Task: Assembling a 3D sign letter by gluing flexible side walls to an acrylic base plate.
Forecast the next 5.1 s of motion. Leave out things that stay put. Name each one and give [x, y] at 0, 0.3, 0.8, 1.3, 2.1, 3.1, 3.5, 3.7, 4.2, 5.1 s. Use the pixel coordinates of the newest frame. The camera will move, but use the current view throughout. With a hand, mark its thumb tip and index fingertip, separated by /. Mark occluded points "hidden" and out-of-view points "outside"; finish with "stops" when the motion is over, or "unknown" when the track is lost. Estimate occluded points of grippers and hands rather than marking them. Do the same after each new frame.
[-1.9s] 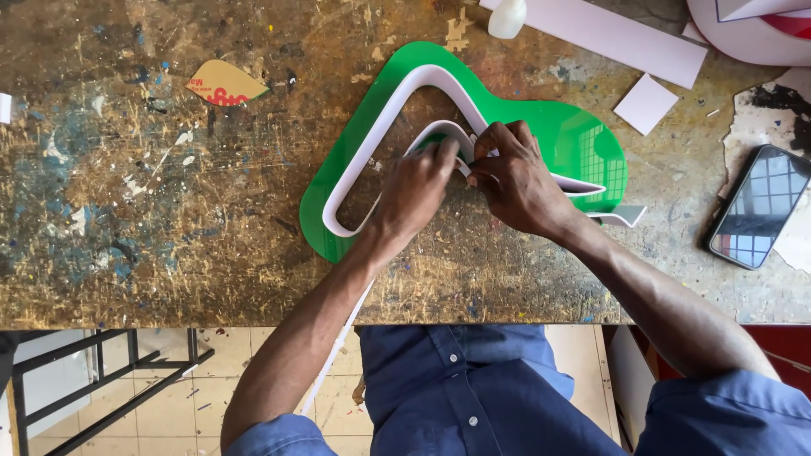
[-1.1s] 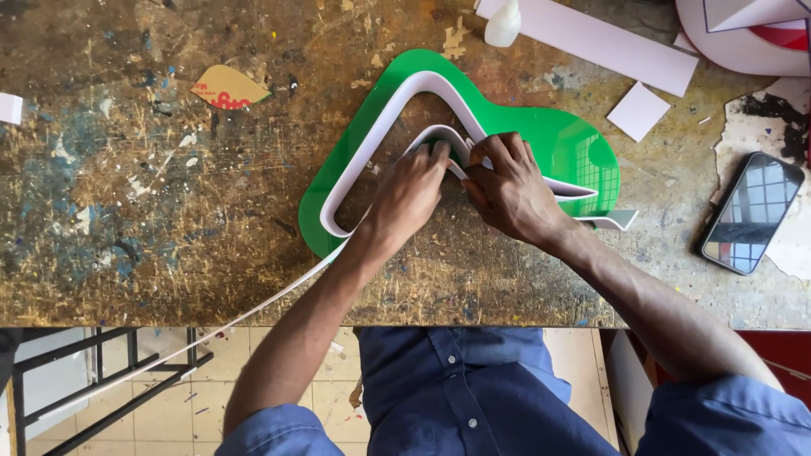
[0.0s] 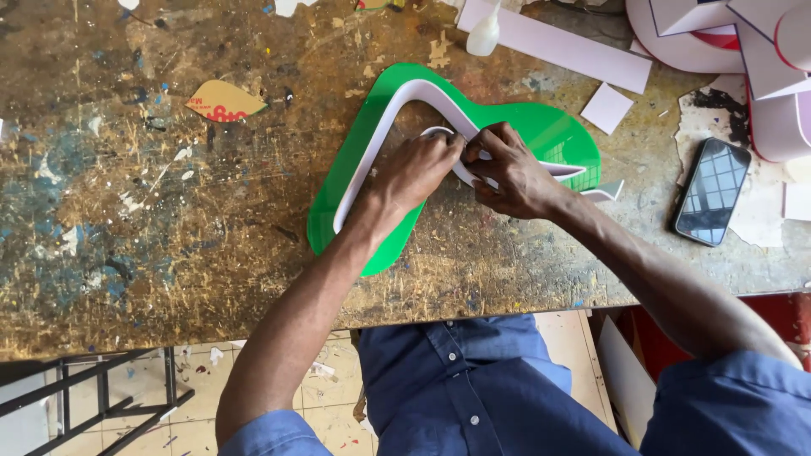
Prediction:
green acrylic letter with white walls: [463, 119] [461, 115] [465, 111] [468, 112] [438, 130] [434, 126] [431, 123] stops
long flexible white strip: [444, 137] [452, 155] [456, 144] [456, 142] [432, 158] [433, 157] [431, 154] stops
left hand: [443, 152]/[453, 151] [442, 157]/[452, 156] [438, 162]/[456, 162] [438, 166]/[456, 162] [422, 186]/[433, 172] [423, 182]/[443, 167] stops
right hand: [476, 179]/[480, 178] [481, 180]/[484, 179] [486, 177]/[485, 177] [488, 177]/[483, 175] [472, 175]/[470, 176] [469, 178]/[468, 177] [470, 174]/[468, 175] [469, 173]/[465, 173] stops

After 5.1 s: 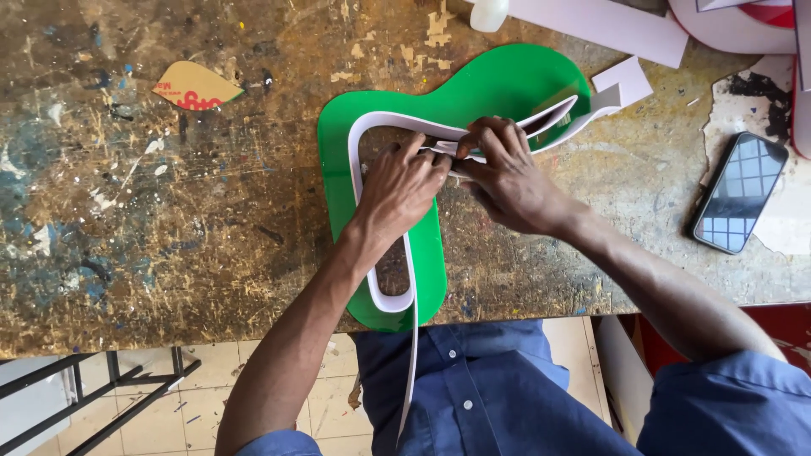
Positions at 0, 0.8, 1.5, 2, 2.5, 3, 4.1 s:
green acrylic letter with white walls: [421, 114] [417, 116] [420, 121] [425, 120] [427, 130] [431, 121] [431, 118]
long flexible white strip: [428, 149] [426, 151] [431, 158] [432, 160] [430, 174] [435, 164] [433, 159]
small white glue bottle: [489, 14] [489, 14] [476, 35] [569, 110] [517, 152] [489, 150] [489, 130]
left hand: [422, 181]/[441, 165] [425, 176]/[440, 165] [418, 182]/[437, 168] [425, 180]/[434, 168] [427, 199]/[437, 176] [432, 181]/[436, 170] [434, 170]/[432, 166]
right hand: [462, 182]/[457, 176] [456, 183]/[447, 171] [479, 34]/[489, 31] [563, 132]/[568, 105] [545, 182]/[521, 168] [515, 172]/[490, 170] [507, 156]/[488, 149]

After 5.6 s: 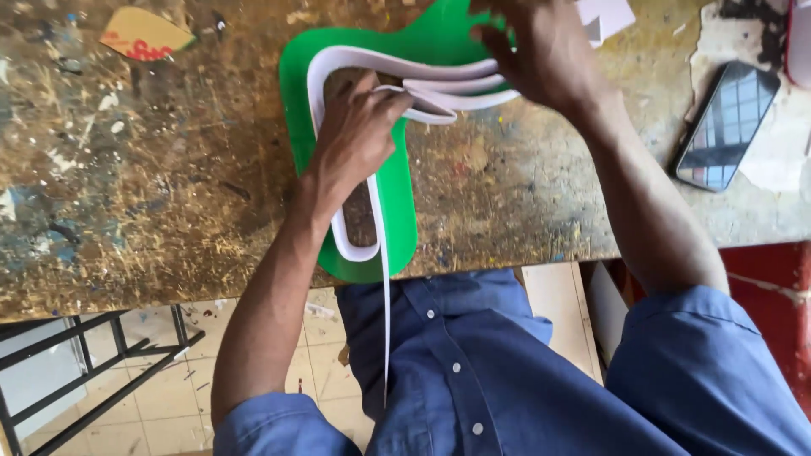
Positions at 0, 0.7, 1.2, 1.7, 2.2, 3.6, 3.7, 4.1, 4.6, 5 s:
green acrylic letter with white walls: [390, 57] [375, 54] [381, 47] [384, 51] [389, 49] [392, 44] [391, 42] [387, 42] stops
long flexible white strip: [395, 91] [388, 87] [398, 87] [386, 85] [384, 85] [403, 106] [403, 105] [400, 110] stops
left hand: [374, 120]/[405, 106] [396, 109]/[410, 96] [397, 112]/[397, 103] [403, 108]/[408, 97] [388, 115]/[412, 79] [381, 116]/[401, 89] [384, 115]/[398, 75] [386, 116]/[395, 65] [389, 120]/[395, 68] [393, 119]/[404, 63]
right hand: [478, 44]/[467, 45] [428, 120]/[422, 117] [433, 114]/[418, 109] [426, 113]/[408, 116] [423, 115]/[425, 114] [419, 108]/[421, 104] [418, 108]/[422, 108] [416, 109]/[424, 114] [412, 106]/[421, 111] [413, 102]/[420, 108]

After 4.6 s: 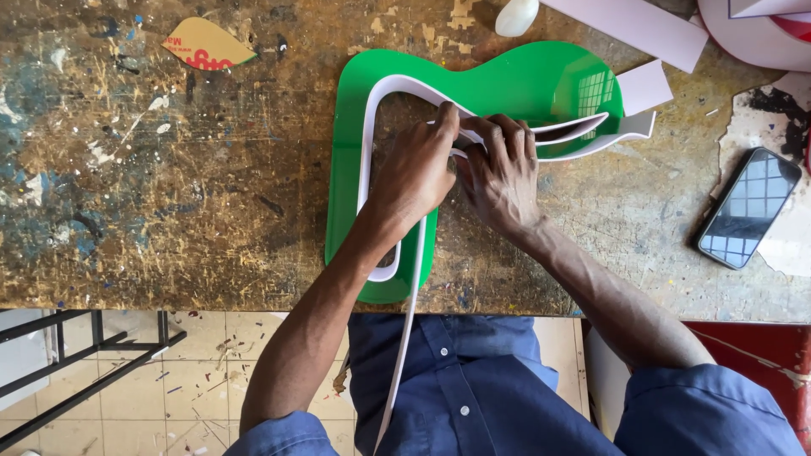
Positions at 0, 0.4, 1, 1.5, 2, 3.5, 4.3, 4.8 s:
green acrylic letter with white walls: [446, 91] [445, 89] [452, 87] [446, 90] [445, 92] [457, 92] [468, 92] [470, 91]
long flexible white strip: [450, 155] [446, 154] [442, 190] [434, 200] [428, 189] [437, 164] stops
left hand: [437, 162]/[452, 117] [439, 161]/[459, 112] [444, 169]/[455, 133] [444, 156]/[452, 144] [446, 182]/[428, 140] [438, 181]/[433, 142] [429, 196]/[432, 149] [429, 193]/[438, 149]
right hand: [462, 153]/[472, 160] [463, 150]/[472, 157] [463, 148]/[469, 155] [459, 147]/[469, 156] [460, 146]/[470, 157] [466, 151]/[458, 145] [449, 144]/[467, 136] [455, 142]/[469, 137]

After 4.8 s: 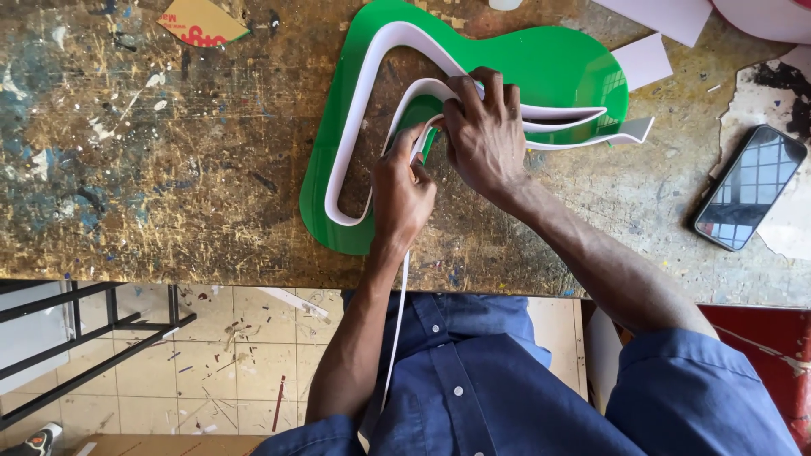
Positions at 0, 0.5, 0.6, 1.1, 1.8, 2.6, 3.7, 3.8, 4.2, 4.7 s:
green acrylic letter with white walls: [456, 63] [445, 67] [443, 66] [444, 69] [443, 76] [452, 63] [456, 96] [454, 96] [400, 168] [399, 166]
long flexible white strip: [421, 142] [429, 127] [429, 124] [431, 123] [438, 117] [440, 115] [447, 110] stops
left hand: [417, 168]/[425, 123] [422, 151]/[427, 121] [421, 154]/[427, 121] [422, 157]/[428, 115] [427, 154]/[431, 107] [432, 158]/[431, 106] [428, 112]/[434, 105] [433, 105]/[435, 104] [434, 98]/[445, 99] [439, 105]/[443, 108]
right hand: [443, 116]/[456, 110] [448, 116]/[449, 114] [447, 111]/[447, 113] [442, 114]/[450, 120] [455, 120]/[464, 127] [451, 127]/[460, 135] [470, 122]/[463, 125] [472, 122]/[462, 128] [462, 124]/[467, 130] [472, 124]/[463, 128]

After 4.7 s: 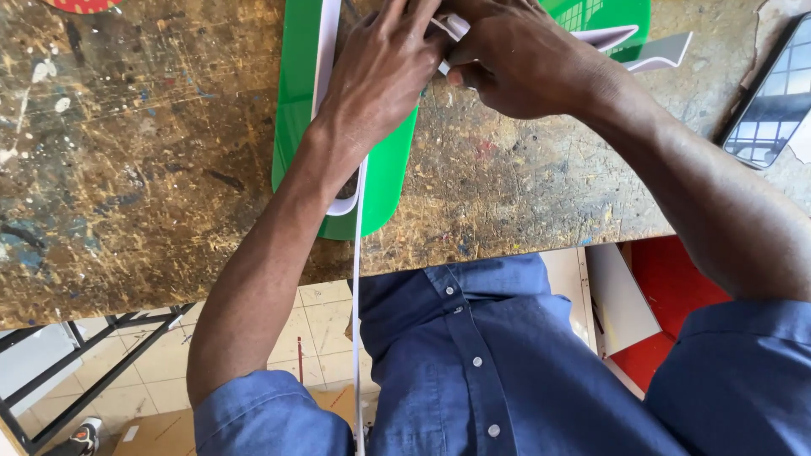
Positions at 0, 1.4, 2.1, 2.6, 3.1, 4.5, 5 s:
green acrylic letter with white walls: [384, 139] [358, 103] [388, 135] [382, 106] [375, 139] [381, 134] [387, 121]
long flexible white strip: [437, 63] [360, 195] [365, 183] [359, 184] [357, 195] [360, 180] [361, 175]
left hand: [420, 51]/[426, 56] [433, 62]/[469, 36] [427, 50]/[432, 56] [427, 71]/[438, 58] [424, 62]/[430, 52] [411, 52]/[434, 37] [426, 56]/[430, 57]
right hand: [467, 73]/[455, 79] [462, 85]/[450, 78] [463, 67]/[442, 67] [451, 85]/[440, 82] [452, 82]/[441, 76] [459, 78]/[447, 78] [450, 82]/[443, 78]

